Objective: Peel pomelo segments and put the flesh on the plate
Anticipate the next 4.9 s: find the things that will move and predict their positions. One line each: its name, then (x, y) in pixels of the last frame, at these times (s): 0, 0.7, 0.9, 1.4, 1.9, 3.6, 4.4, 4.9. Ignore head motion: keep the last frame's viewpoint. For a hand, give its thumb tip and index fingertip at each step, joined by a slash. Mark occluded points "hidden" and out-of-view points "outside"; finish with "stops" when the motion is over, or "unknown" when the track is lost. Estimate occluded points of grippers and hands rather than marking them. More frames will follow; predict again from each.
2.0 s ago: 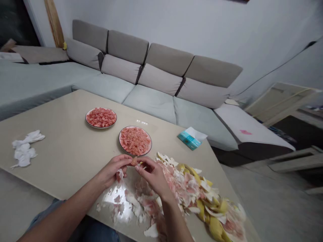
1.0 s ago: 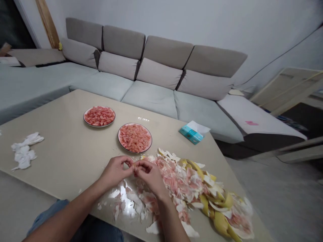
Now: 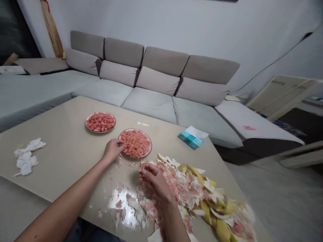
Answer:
pink pomelo segment: (142, 171) (137, 169) (135, 169) (135, 172) (134, 174) hidden (119, 189) (123, 199)
left hand: (126, 145)/(125, 144) (137, 172)/(138, 170) (135, 173)/(137, 170) (135, 173)/(136, 173) (133, 174)/(135, 174) unknown
right hand: (142, 170)/(141, 169) (139, 172)/(136, 167) (138, 172)/(136, 169) (138, 173)/(136, 170) (137, 172)/(136, 171) (131, 141)/(127, 139) (121, 199)/(119, 191) (129, 198)/(125, 201)

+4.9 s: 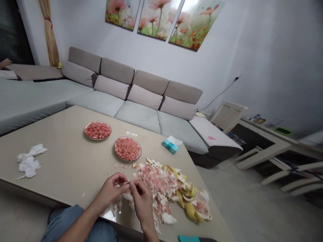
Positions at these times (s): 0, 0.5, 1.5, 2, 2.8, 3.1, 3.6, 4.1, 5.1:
left hand: (130, 186)/(128, 183) (122, 177)/(122, 176) (129, 184)/(128, 179) (127, 182)/(124, 178) (126, 180)/(131, 175) (129, 181)/(130, 185) (129, 183)/(129, 181) (129, 183)/(131, 181) (129, 188)/(131, 178)
right hand: (131, 181)/(128, 185) (135, 181)/(131, 188) (140, 186)/(136, 189) (135, 187)/(132, 188) (134, 186)/(131, 188) (130, 190)/(127, 192) (129, 188)/(126, 191) (136, 186)/(133, 192) (139, 183)/(136, 190)

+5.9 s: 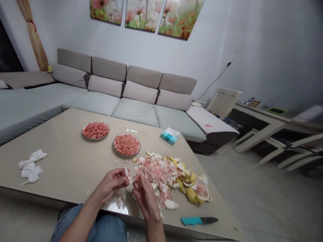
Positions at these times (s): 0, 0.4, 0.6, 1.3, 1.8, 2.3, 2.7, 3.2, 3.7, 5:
pink pomelo segment: (126, 177) (125, 176) (127, 176) (123, 178) (121, 173) (123, 174) (120, 173) (121, 172) (124, 173) (126, 179)
left hand: (128, 178)/(129, 173) (126, 176)/(127, 169) (127, 177)/(128, 170) (124, 177)/(124, 179) (121, 169)/(123, 164) (123, 171)/(121, 170) (120, 167)/(122, 167) (120, 166)/(124, 169) (125, 172)/(125, 169) (129, 177)/(130, 170)
right hand: (141, 176)/(137, 175) (129, 181)/(131, 184) (128, 181)/(131, 190) (133, 177)/(133, 188) (138, 175)/(135, 178) (143, 173)/(142, 181) (144, 175)/(144, 182) (143, 177)/(140, 178) (129, 176)/(126, 174) (129, 179)/(128, 183)

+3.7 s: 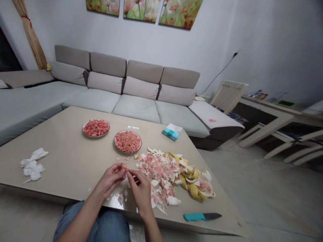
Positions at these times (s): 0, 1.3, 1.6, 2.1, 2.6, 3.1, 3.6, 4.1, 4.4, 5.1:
pink pomelo segment: (124, 171) (126, 177) (129, 180) (128, 179) (126, 177) (127, 180) (123, 175) (124, 176) (128, 178) (130, 178)
left hand: (125, 170)/(125, 167) (129, 175)/(131, 168) (129, 177)/(131, 169) (129, 175)/(131, 168) (128, 170)/(130, 170) (127, 170)/(130, 170) (128, 173)/(128, 171) (129, 177)/(129, 176) (129, 180)/(131, 178) (130, 180)/(130, 176)
right hand: (130, 174)/(127, 172) (130, 177)/(129, 181) (134, 178)/(133, 182) (135, 176)/(133, 181) (131, 175)/(129, 176) (139, 176)/(137, 176) (153, 178)/(151, 177) (146, 181)/(140, 180) (132, 183)/(132, 174) (136, 179)/(134, 176)

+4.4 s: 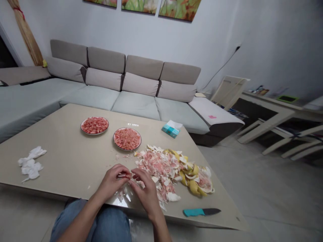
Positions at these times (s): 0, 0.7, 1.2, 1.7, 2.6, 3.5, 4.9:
left hand: (128, 178)/(130, 176) (130, 178)/(129, 174) (130, 176)/(131, 175) (130, 175)/(130, 174) (129, 172)/(129, 169) (127, 171)/(127, 167) (128, 174)/(130, 174)
right hand: (132, 181)/(131, 172) (136, 176)/(134, 174) (138, 174)/(136, 174) (131, 177)/(130, 175) (133, 173)/(133, 174) (133, 172)/(132, 171) (134, 178)/(131, 175)

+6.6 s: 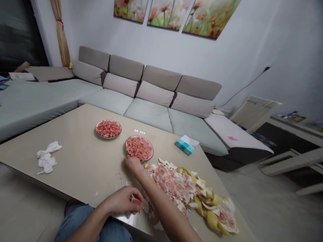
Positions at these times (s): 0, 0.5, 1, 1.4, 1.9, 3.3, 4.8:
pink pomelo segment: (136, 202) (133, 200) (128, 181) (135, 179) (139, 188) (142, 191) (137, 192)
left hand: (140, 210)/(144, 204) (134, 208)/(140, 203) (137, 181)/(136, 177) (137, 180)/(136, 175) (143, 191)/(141, 186) (142, 190)/(140, 185) (140, 186)/(141, 186)
right hand: (123, 163)/(124, 159) (149, 145)/(148, 145) (152, 145)/(150, 143) (142, 176)/(139, 173) (144, 190)/(140, 189) (147, 190)/(144, 187) (152, 191)/(150, 187)

